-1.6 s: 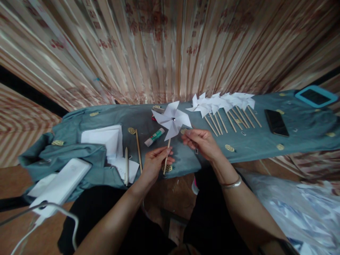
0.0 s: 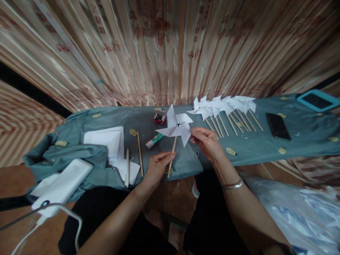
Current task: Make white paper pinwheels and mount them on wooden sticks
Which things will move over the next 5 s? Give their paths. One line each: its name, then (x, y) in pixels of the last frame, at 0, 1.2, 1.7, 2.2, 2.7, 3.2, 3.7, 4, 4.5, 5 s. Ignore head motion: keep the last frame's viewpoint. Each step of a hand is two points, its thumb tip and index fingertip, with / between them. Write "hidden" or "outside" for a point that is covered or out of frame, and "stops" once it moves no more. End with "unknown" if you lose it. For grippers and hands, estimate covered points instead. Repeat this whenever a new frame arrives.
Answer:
white paper pinwheel on wooden stick: (178, 128) (177, 128) (180, 129) (181, 130) (179, 129) (178, 128) (177, 128) (175, 127) (185, 133) (181, 130)
right hand: (190, 132)/(190, 133) (180, 138)/(179, 143) (198, 125)/(197, 124) (194, 127)/(194, 129) (190, 130)/(191, 134) (187, 132)/(187, 136) (181, 135)/(180, 142) (193, 128)/(190, 135) (198, 123)/(194, 126) (194, 127)/(194, 130)

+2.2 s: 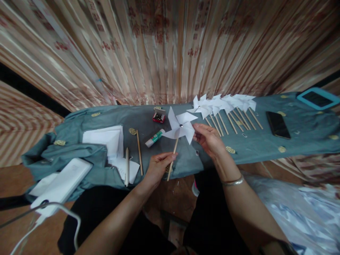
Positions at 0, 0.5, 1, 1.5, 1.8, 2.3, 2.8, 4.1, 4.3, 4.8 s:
right hand: (194, 126)/(194, 127) (189, 128)/(190, 132) (186, 131)/(187, 134) (180, 134)/(179, 141) (192, 127)/(190, 134) (197, 121)/(194, 125) (193, 126)/(193, 128) (184, 131)/(184, 134) (182, 132)/(181, 137) (200, 121)/(198, 124)

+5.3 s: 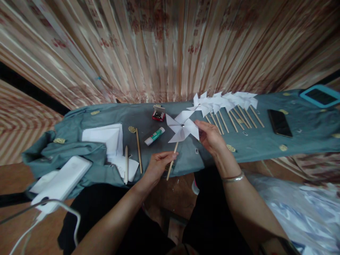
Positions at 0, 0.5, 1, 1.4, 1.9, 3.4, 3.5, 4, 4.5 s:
white paper pinwheel on wooden stick: (182, 129) (178, 127) (176, 125) (174, 124) (174, 124) (155, 115) (155, 115) (160, 112) (192, 107)
left hand: (179, 154)/(179, 154) (177, 152)/(177, 152) (176, 151)/(176, 151) (175, 151)/(174, 149) (175, 150)/(174, 149) (163, 141)/(163, 140) (162, 141)/(162, 139) (161, 141)/(161, 137) (162, 144)/(160, 137)
right hand: (195, 122)/(195, 126) (190, 125)/(191, 128) (184, 128)/(186, 131) (179, 129)/(180, 134) (196, 117)/(197, 123) (163, 150)/(163, 150) (160, 151)/(161, 152) (161, 148)/(163, 152) (203, 126)/(204, 130)

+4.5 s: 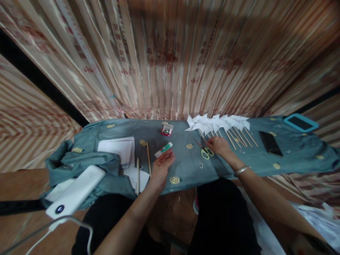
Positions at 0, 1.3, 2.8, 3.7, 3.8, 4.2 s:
small white paper square: (124, 151) (124, 151) (124, 157) (186, 169) (187, 168) (185, 165)
left hand: (176, 157)/(173, 151) (166, 236)/(171, 242) (125, 159)/(127, 159) (197, 183)/(196, 176) (193, 185)/(191, 171) (181, 185)/(184, 172)
right hand: (207, 143)/(208, 146) (184, 168)/(182, 170) (184, 168)/(183, 169) (198, 180)/(196, 181) (196, 176)/(194, 176) (191, 162)/(189, 164)

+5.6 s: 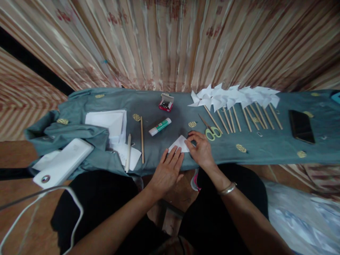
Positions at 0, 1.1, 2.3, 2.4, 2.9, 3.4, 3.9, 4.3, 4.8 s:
small white paper square: (180, 145) (184, 145) (173, 149) (174, 148) (182, 144) (184, 152) (180, 155) (179, 153) (177, 152)
left hand: (182, 174)/(184, 155) (178, 172)/(184, 155) (156, 179)/(163, 161) (156, 180)/(163, 162) (180, 159)/(187, 145) (180, 163)/(184, 159) (174, 169)/(177, 165) (172, 164)/(172, 150) (180, 175)/(184, 159)
right hand: (187, 140)/(186, 142) (203, 150)/(205, 139) (184, 151)/(182, 144) (183, 150)/(182, 147) (193, 153)/(188, 153) (197, 156)/(188, 152) (192, 164)/(188, 164) (189, 154)/(189, 158) (188, 153)/(189, 156)

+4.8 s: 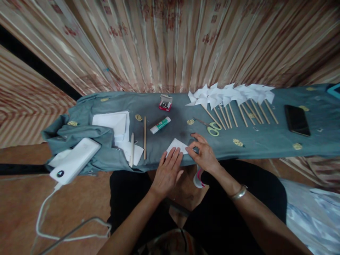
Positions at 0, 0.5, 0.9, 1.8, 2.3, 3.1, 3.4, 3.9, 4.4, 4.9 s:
small white paper square: (177, 147) (177, 147) (177, 147) (179, 147) (177, 146) (174, 149) (176, 149) (177, 149) (177, 149) (181, 139)
left hand: (180, 169)/(183, 154) (180, 169)/(183, 153) (181, 169)/(183, 153) (180, 169)/(182, 153) (176, 168)/(181, 153) (160, 172)/(165, 157) (161, 172)/(165, 157) (161, 173)/(165, 157) (161, 173)/(165, 156) (163, 159)/(156, 143)
right hand: (187, 148)/(188, 151) (186, 147)/(189, 150) (186, 147)/(188, 150) (194, 150)/(195, 148) (189, 161)/(181, 155) (180, 151)/(174, 142) (185, 148)/(184, 137) (199, 148)/(195, 138) (186, 150)/(184, 146) (191, 149)/(191, 151)

